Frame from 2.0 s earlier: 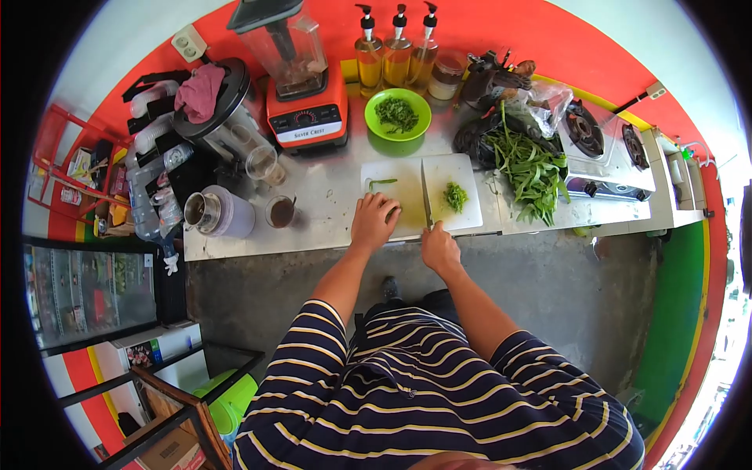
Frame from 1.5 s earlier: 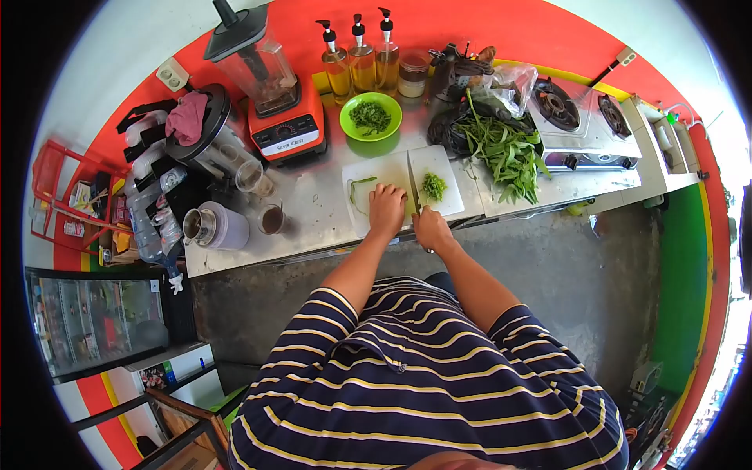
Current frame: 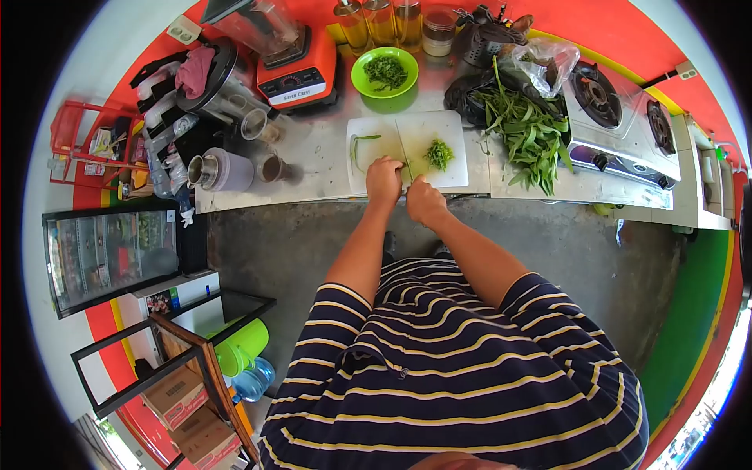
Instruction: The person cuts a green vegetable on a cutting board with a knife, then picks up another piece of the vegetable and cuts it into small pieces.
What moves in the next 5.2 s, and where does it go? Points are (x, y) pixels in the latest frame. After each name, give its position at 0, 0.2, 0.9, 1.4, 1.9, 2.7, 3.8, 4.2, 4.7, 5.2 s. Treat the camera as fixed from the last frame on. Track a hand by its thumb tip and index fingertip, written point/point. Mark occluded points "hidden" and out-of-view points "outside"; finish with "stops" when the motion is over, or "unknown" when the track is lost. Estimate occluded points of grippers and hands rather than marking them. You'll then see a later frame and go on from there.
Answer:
short green vegetable stalk bunch: (402, 166) (404, 166) (403, 165) (397, 166) (399, 166) (394, 168) (390, 170) (388, 172) (400, 164) (397, 169)
left hand: (397, 167)/(402, 165) (397, 166)/(401, 165) (399, 166)/(400, 163) (394, 168)/(395, 164) (394, 166)/(396, 164) (389, 168)/(389, 165) (389, 168)/(384, 169) (385, 172)/(384, 169) (393, 164)/(395, 162) (390, 166)/(394, 164)
right hand: (415, 193)/(421, 185) (418, 192)/(424, 183) (412, 189)/(424, 176) (404, 186)/(420, 176) (407, 187)/(422, 180) (406, 187)/(415, 180) (398, 191)/(412, 186) (410, 181)/(425, 181) (406, 177)/(419, 174) (404, 189)/(413, 181)

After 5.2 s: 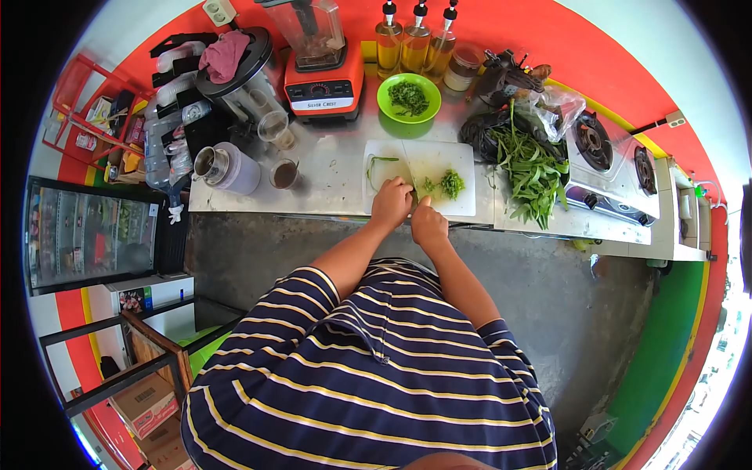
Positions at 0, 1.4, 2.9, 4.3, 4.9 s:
short green vegetable stalk bunch: (414, 193) (409, 191) (404, 190) (399, 188) hidden
left hand: (407, 189)/(411, 188) (404, 189)/(404, 187) (402, 190)/(402, 187) (399, 191)/(398, 187) (389, 182)/(393, 179)

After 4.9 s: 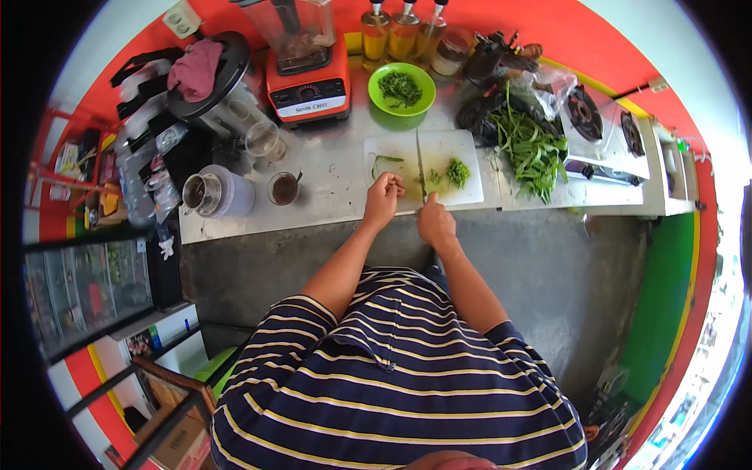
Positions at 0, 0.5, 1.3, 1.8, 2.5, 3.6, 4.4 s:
kitchen knife: (422, 173) (421, 197) (407, 184) (435, 177) (421, 187) (439, 169) (435, 178)
green vegetable stalk with thin tail: (388, 159) (382, 162) (376, 184) (370, 192) (396, 165) (420, 167) (404, 184)
left hand: (396, 180)/(399, 177) (370, 176)/(365, 170) (372, 192)/(369, 190) (364, 199)/(360, 194) (400, 168)/(392, 165) (418, 174)/(414, 174) (381, 196)/(383, 190)
right hand: (422, 208)/(433, 200) (447, 224)/(447, 212) (423, 213)/(427, 203) (437, 204)/(446, 201) (434, 212)/(440, 209) (442, 195)/(448, 200) (440, 204)/(448, 202)

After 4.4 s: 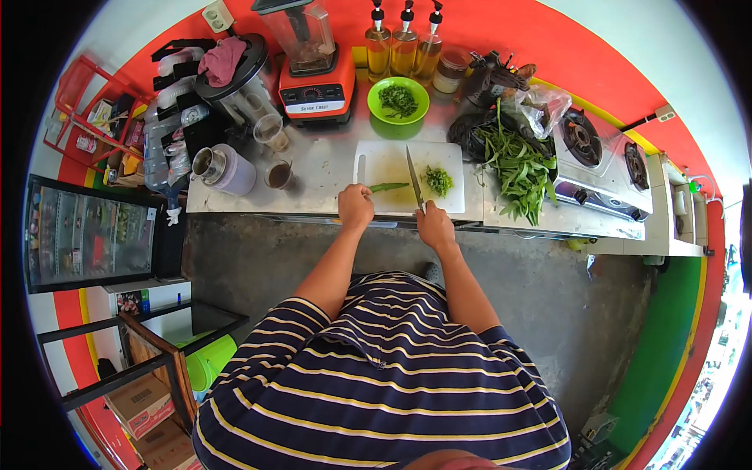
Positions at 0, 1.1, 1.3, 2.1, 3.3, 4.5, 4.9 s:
kitchen knife: (416, 183) (403, 180) (403, 182) (402, 180) (397, 178) stops
left hand: (364, 194)/(367, 189) (390, 203)/(399, 186) (390, 204)/(399, 186) (388, 205)/(397, 187) (384, 202)/(386, 174) stops

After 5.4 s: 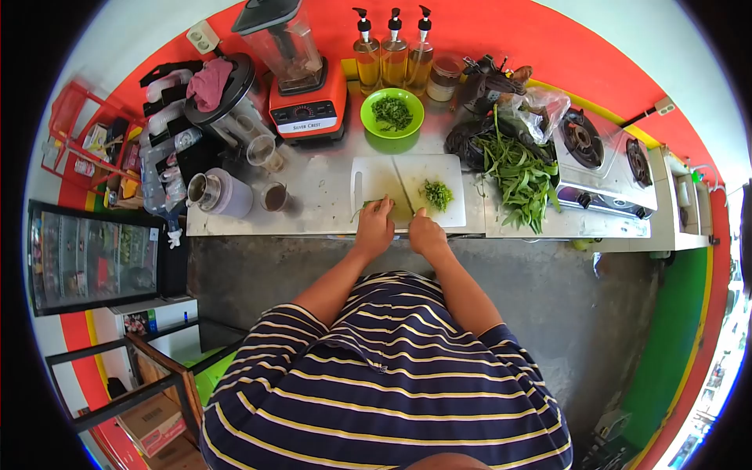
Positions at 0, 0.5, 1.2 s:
green vegetable stalk with thin tail: (377, 202) (396, 204) (392, 202)

